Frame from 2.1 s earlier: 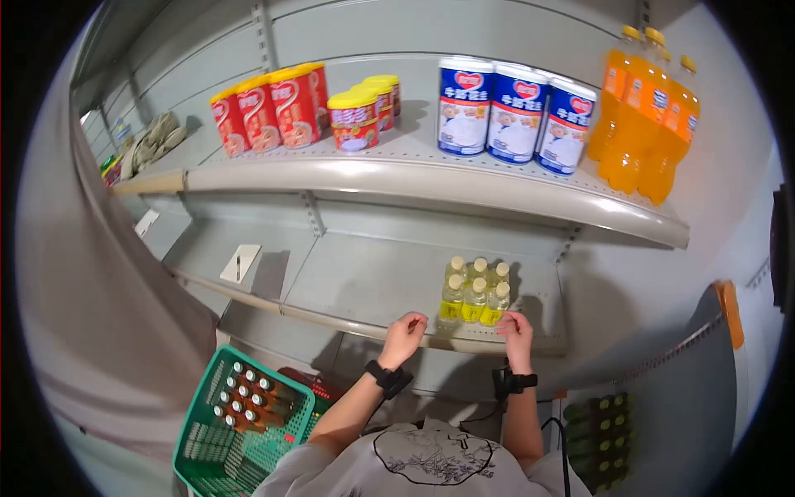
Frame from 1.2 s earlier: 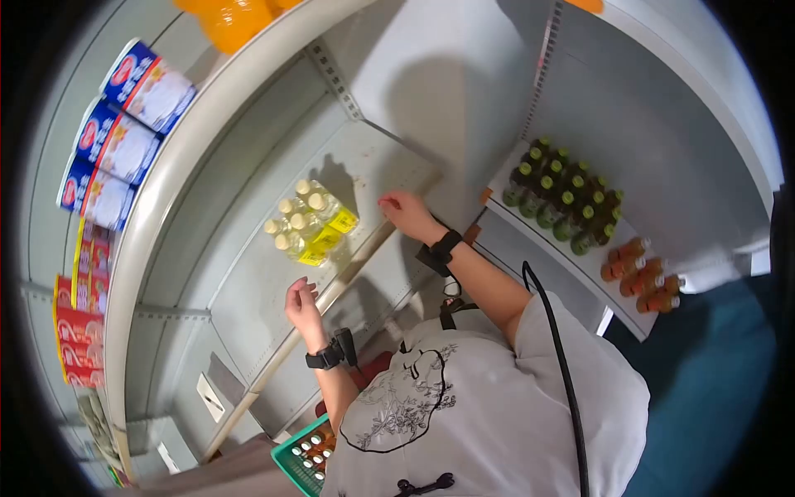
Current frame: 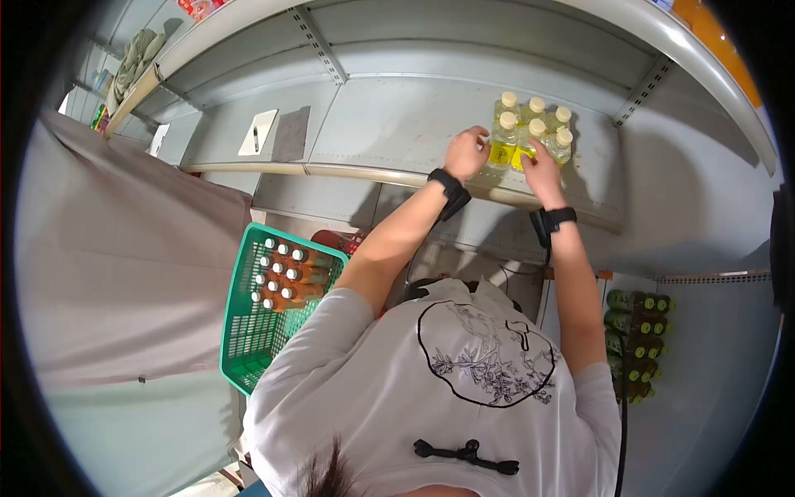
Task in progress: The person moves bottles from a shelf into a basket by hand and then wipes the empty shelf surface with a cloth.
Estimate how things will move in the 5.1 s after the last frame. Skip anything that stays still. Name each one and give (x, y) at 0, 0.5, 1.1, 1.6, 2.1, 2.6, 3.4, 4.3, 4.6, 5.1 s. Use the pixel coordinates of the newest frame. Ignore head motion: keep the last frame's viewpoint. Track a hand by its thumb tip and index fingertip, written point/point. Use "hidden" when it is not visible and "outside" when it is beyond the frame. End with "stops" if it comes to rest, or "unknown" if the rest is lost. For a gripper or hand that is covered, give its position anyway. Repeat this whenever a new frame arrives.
small yellow-label drink bottle: (503, 142) (503, 139) (492, 146) (393, 230) (291, 336) (270, 379) (309, 389) (308, 398) stops
left hand: (487, 147)/(485, 135) (504, 147)/(501, 114) (494, 156)/(481, 125) (393, 251)/(366, 229) (293, 354)/(268, 342) (275, 387)/(257, 382) (304, 393)/(300, 389) (295, 382)/(296, 384) (292, 350)/(294, 352) (335, 279)/(332, 276)
right hand: (523, 157)/(528, 140) (504, 147)/(519, 125) (497, 159)/(505, 133) (408, 239)/(389, 210) (299, 343)/(280, 324) (276, 381)/(259, 372) (314, 394)/(307, 383) (289, 374)/(292, 365) (285, 324)/(290, 319) (341, 254)/(347, 253)

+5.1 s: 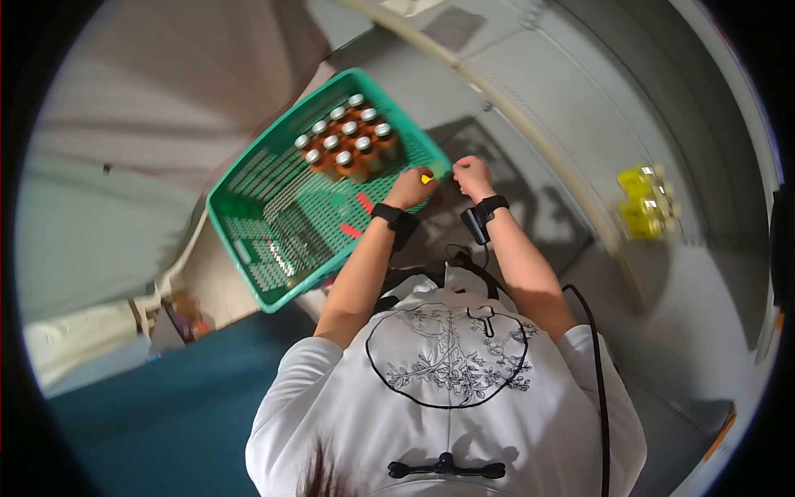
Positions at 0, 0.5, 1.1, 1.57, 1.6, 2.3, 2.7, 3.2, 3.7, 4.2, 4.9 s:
small yellow-label drink bottle: (637, 209) (637, 209) (641, 207) (639, 215) (638, 215) (604, 181) (530, 159) (363, 173) (268, 224) (277, 251) (287, 265)
left hand: (438, 185)/(429, 179) (618, 207)/(620, 190) (642, 216)/(655, 191) (638, 215)/(651, 197) (637, 215)/(650, 197) (599, 190)/(610, 167) (526, 179)/(523, 148) (355, 195)/(335, 170) (265, 236)/(251, 220) (272, 253)/(265, 244) (285, 258)/(283, 261)
right hand: (455, 167)/(457, 169) (637, 224)/(637, 223) (641, 213)/(659, 211) (639, 215)/(660, 214) (638, 215)/(659, 214) (595, 184)/(618, 171) (518, 172)/(534, 144) (357, 190)/(358, 155) (274, 229)/(264, 208) (288, 248)/(279, 236) (289, 269)/(300, 267)

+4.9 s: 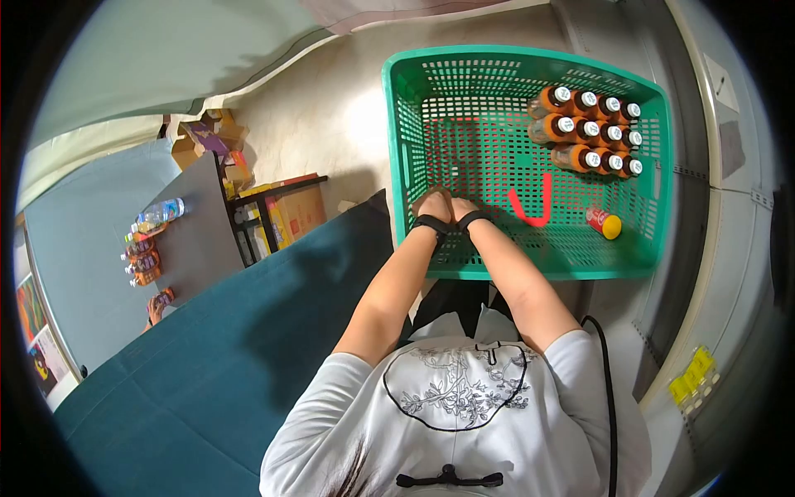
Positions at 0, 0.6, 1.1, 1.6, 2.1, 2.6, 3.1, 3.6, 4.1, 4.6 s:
small yellow-label drink bottle: (680, 392) (680, 392) (680, 392) (680, 392) (680, 394) (681, 397) (698, 384) (676, 367) (614, 273) (476, 176)
left hand: (447, 200)/(439, 198) (487, 198)/(469, 188) (646, 290)/(642, 271) (679, 389)/(683, 379) (679, 400)/(692, 389) (681, 399)/(693, 394) (690, 391)/(706, 380) (664, 368)/(678, 351) (598, 278)/(603, 238) (471, 187)/(461, 153)
right hand: (438, 208)/(447, 209) (554, 188)/(571, 165) (670, 324)/(679, 317) (672, 398)/(675, 398) (679, 404)/(682, 406) (679, 400)/(683, 403) (690, 384)/(703, 379) (666, 360)/(688, 344) (599, 269)/(624, 240) (478, 187)/(494, 155)

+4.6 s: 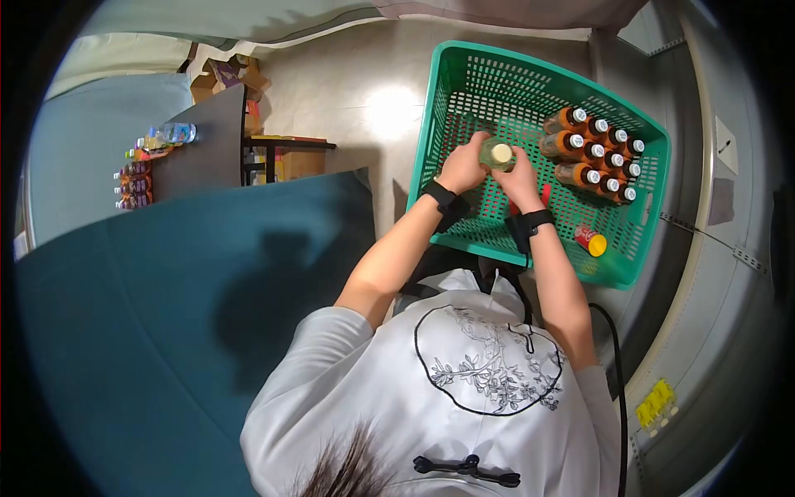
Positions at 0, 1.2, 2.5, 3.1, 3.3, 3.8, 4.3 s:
small yellow-label drink bottle: (496, 157) (454, 172) (450, 166) stops
left hand: (487, 168)/(485, 136) (462, 156)/(456, 160) (605, 301)/(604, 288) (645, 372)/(652, 365) (653, 382)/(661, 377) (648, 415)/(655, 413) (638, 432)/(650, 427)
right hand: (492, 170)/(512, 147) (462, 161)/(463, 169) (617, 311)/(617, 302) (645, 386)/(646, 381) (644, 410)/(646, 405) (628, 434)/(629, 430) (631, 439)/(632, 437)

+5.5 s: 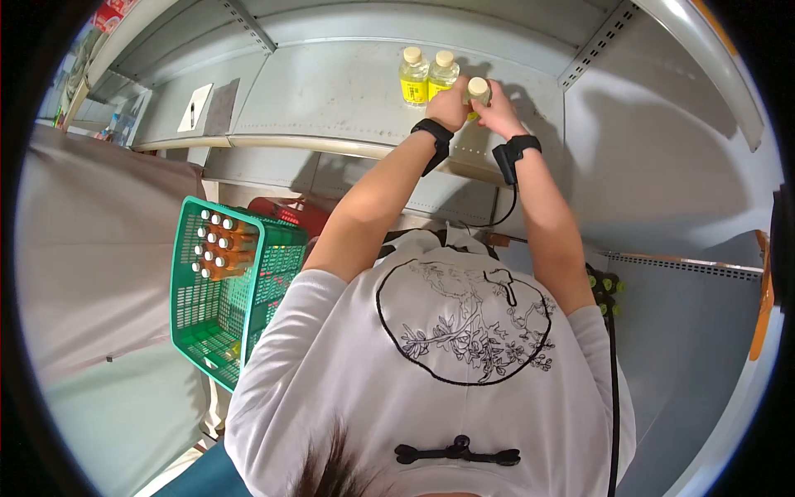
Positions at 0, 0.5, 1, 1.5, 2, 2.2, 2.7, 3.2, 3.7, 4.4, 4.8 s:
small yellow-label drink bottle: (477, 99) (433, 109) (276, 203) (210, 296) (202, 325) (204, 329) (211, 338) (225, 339) stops
left hand: (473, 105)/(466, 77) (419, 121)/(414, 90) (263, 220)/(249, 199) (207, 315)/(191, 306) (201, 337)/(187, 337) (201, 340)/(190, 341) (204, 349)/(195, 346) (214, 345)/(210, 346) (218, 344)/(217, 347) (217, 322)/(211, 319) (247, 253)/(242, 245)
right hand: (473, 100)/(485, 82) (423, 112)/(438, 95) (265, 209)/(270, 184) (201, 311)/(197, 291) (196, 335)/(191, 323) (199, 339)/(194, 327) (207, 344)/(200, 336) (221, 342)/(214, 336) (230, 338)/(224, 334) (208, 290)/(209, 274) (275, 224)/(286, 211)

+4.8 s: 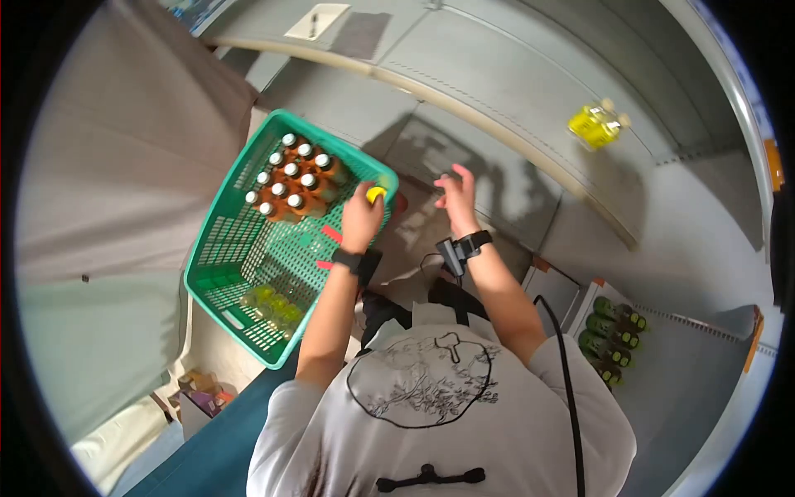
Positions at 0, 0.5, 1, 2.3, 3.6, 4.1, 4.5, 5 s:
small yellow-label drink bottle: (589, 119) (589, 119) (589, 119) (536, 134) (196, 275) (207, 274) (223, 283) (230, 285)
left hand: (381, 197)/(373, 184) (549, 201)/(544, 190) (571, 129)/(570, 107) (530, 144)/(530, 117) (208, 280)/(194, 265) (211, 278)/(203, 270) (221, 279)/(220, 277) (225, 280)/(225, 277)
right hand: (443, 177)/(452, 167) (587, 201)/(588, 196) (590, 142)/(600, 132) (527, 145)/(535, 126) (217, 274)/(203, 249) (226, 273)/(216, 257) (234, 274)/(237, 270) (247, 279)/(256, 278)

